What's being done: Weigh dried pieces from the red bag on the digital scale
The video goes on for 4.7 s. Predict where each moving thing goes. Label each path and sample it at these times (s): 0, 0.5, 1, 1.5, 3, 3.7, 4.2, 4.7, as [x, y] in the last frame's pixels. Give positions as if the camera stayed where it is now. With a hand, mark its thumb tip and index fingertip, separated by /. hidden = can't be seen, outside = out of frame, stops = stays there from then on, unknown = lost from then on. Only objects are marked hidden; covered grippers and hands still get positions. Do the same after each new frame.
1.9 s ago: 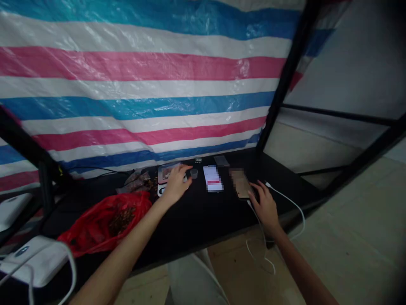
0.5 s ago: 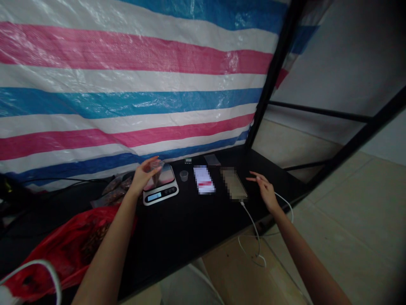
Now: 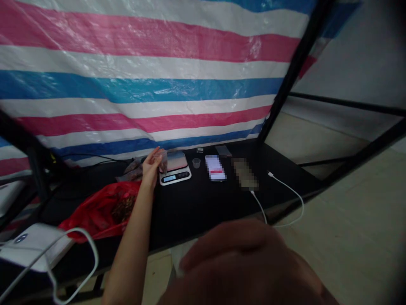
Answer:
small clear plastic cup: [196, 163] [196, 163] [196, 161] [196, 162] hidden [126, 203] [127, 204] [122, 205]
small clear zip bag of dried pieces: [162, 162] [161, 159] [172, 159] [170, 161] [167, 165] stops
red plastic bag of dried pieces: [101, 212] [101, 212] [101, 212] [101, 212] [103, 211] [107, 212] [109, 208] [110, 210]
left hand: [162, 157]/[158, 148] [164, 159]/[160, 150] [177, 158]/[172, 150] [181, 154]/[173, 143] [112, 221]/[102, 222] [113, 222]/[102, 225] [116, 220]/[108, 220] [108, 224]/[96, 226]

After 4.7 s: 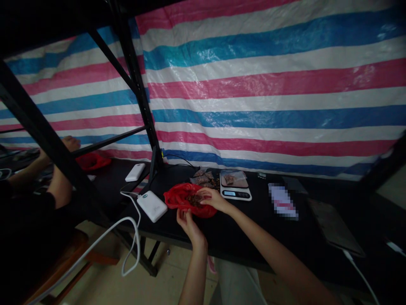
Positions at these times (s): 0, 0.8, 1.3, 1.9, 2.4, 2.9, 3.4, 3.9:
small clear plastic cup: [197, 199] [260, 171] [250, 168] [247, 167] [257, 179] [262, 179] stops
small clear zip bag of dried pieces: [233, 180] [238, 176] [241, 176] [236, 175] stops
left hand: [188, 209]/[180, 207] [246, 179]/[243, 169] [246, 177]/[243, 168] [240, 174]/[235, 165] stops
right hand: [200, 204]/[198, 193] [259, 175]/[259, 168] [250, 172]/[245, 166] [247, 170]/[244, 163] [257, 182]/[260, 174] [296, 185]/[292, 177] [360, 227]/[348, 216] unknown

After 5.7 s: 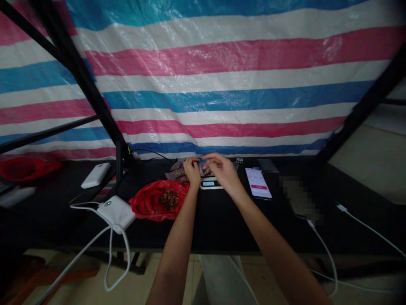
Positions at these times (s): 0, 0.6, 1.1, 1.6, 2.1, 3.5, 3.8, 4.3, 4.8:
small clear plastic cup: [204, 164] hidden hidden hidden hidden hidden hidden [170, 200] [223, 158]
small clear zip bag of dried pieces: [203, 169] [211, 167] [211, 163] [200, 160] [204, 158] [211, 169] stops
left hand: [194, 163]/[200, 162] [197, 162]/[202, 162] [212, 164]/[210, 159] [195, 155]/[200, 153] [203, 156]/[205, 155] [172, 216]/[158, 213] [167, 213]/[151, 213] [163, 217]/[147, 216] [202, 191]/[201, 180]
right hand: [209, 165]/[202, 163] [229, 161]/[231, 160] [230, 164]/[232, 160] [232, 168]/[234, 161] [234, 170]/[234, 163] [169, 197]/[164, 198] [169, 205]/[159, 205] [168, 208]/[164, 199] [223, 160]/[222, 151]

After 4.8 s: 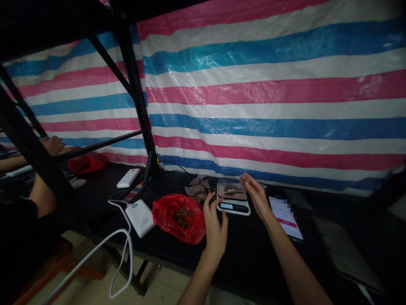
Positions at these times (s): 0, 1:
small clear plastic cup: [244, 180] [254, 180]
small clear zip bag of dried pieces: [232, 190] [243, 187]
left hand: [222, 211]/[222, 200] [252, 187]/[248, 177]
right hand: [245, 183]/[244, 173] [255, 181]/[258, 176]

